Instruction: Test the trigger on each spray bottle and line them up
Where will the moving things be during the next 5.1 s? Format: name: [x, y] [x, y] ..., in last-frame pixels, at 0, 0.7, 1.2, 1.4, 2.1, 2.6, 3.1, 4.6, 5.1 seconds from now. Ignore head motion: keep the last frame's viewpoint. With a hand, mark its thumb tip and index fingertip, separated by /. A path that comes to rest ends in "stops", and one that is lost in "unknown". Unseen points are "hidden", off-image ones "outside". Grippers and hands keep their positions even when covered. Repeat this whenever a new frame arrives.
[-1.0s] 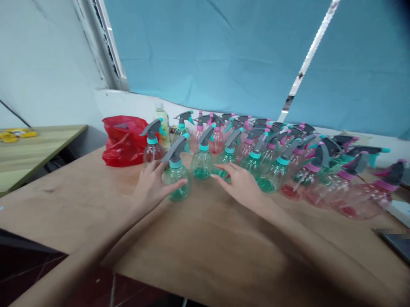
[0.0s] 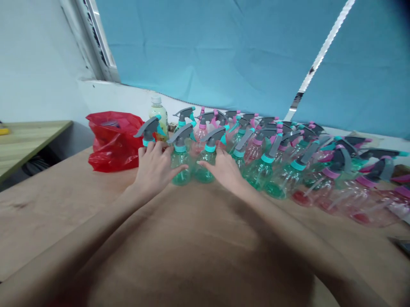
green spray bottle with grey and teal trigger: [208, 157] [208, 171] [217, 211] [234, 222] [259, 212] [259, 199] [259, 196] [256, 194] [257, 193]
left hand: [185, 165]/[172, 152] [182, 168]/[171, 151] [243, 204]/[232, 165] [265, 205]/[257, 182] [272, 193]/[277, 179] [269, 183]/[277, 168] [268, 183]/[278, 171] stops
right hand: [200, 161]/[216, 145] [200, 179]/[214, 160] [211, 230]/[211, 197] [224, 251]/[229, 199] [273, 243]/[260, 211] [272, 235]/[257, 209] [271, 233]/[257, 209] [270, 231]/[257, 210] unknown

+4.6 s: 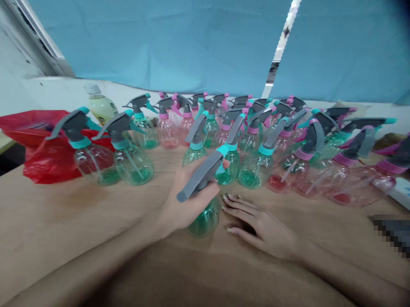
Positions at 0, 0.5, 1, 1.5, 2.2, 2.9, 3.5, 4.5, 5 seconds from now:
left hand: [212, 184]/[227, 167] [213, 185]/[227, 166] [213, 184]/[227, 166] [212, 184]/[228, 168] [213, 184]/[225, 178] [213, 184]/[228, 167] [214, 183]/[227, 168] [211, 185]/[229, 172] [212, 185]/[222, 183]

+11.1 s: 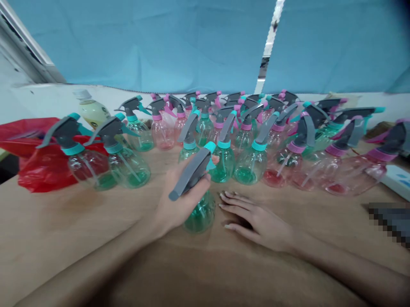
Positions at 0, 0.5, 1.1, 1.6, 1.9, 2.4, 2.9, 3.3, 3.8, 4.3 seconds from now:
green spray bottle with grey and teal trigger: [197, 194] [197, 194] [196, 194] [168, 196] [153, 179] [158, 163] [158, 159] stops
green spray bottle with grey and teal trigger: [189, 150] [189, 150] [189, 150] [189, 150] [189, 150] [187, 158] [189, 158] [183, 188] [189, 250] [203, 229]
left hand: [207, 176]/[215, 164] [215, 175]/[212, 159] [217, 186]/[203, 162] [174, 199]/[164, 188] [154, 182]/[149, 173] [161, 161]/[151, 152] unknown
right hand: [230, 229]/[218, 206] [230, 230]/[219, 205] [230, 229]/[220, 206] [221, 211]/[214, 194] [195, 174]/[199, 156] [180, 162]/[198, 141] [178, 161]/[198, 151] [173, 194]/[194, 178] [170, 273]/[190, 220] [227, 241]/[222, 209]

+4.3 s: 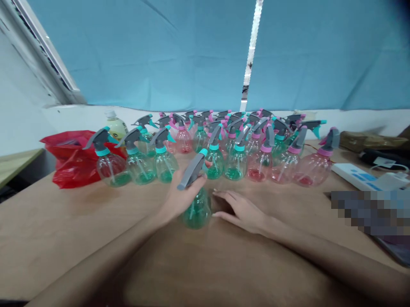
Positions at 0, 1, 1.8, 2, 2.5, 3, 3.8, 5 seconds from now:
green spray bottle with grey and teal trigger: [197, 196] [202, 183] stops
left hand: [206, 176]/[211, 166] [208, 173]/[216, 166] [209, 173]/[217, 159] [209, 173]/[218, 158] [211, 171]/[217, 160] [211, 171]/[217, 160] [209, 172]/[215, 169] [212, 170]/[217, 159]
right hand: [216, 216]/[213, 195] [221, 205]/[214, 192] stops

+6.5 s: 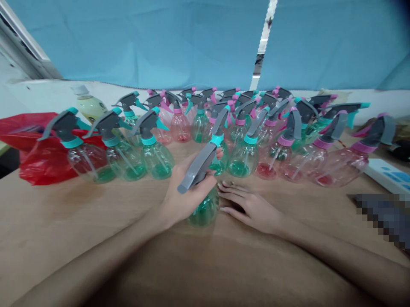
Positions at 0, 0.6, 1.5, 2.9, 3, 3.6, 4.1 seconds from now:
left hand: [212, 176]/[219, 158] [211, 176]/[225, 162] [211, 176]/[222, 160] [211, 176]/[221, 158] [211, 176]/[221, 158] [210, 176]/[220, 171] [211, 176]/[221, 169]

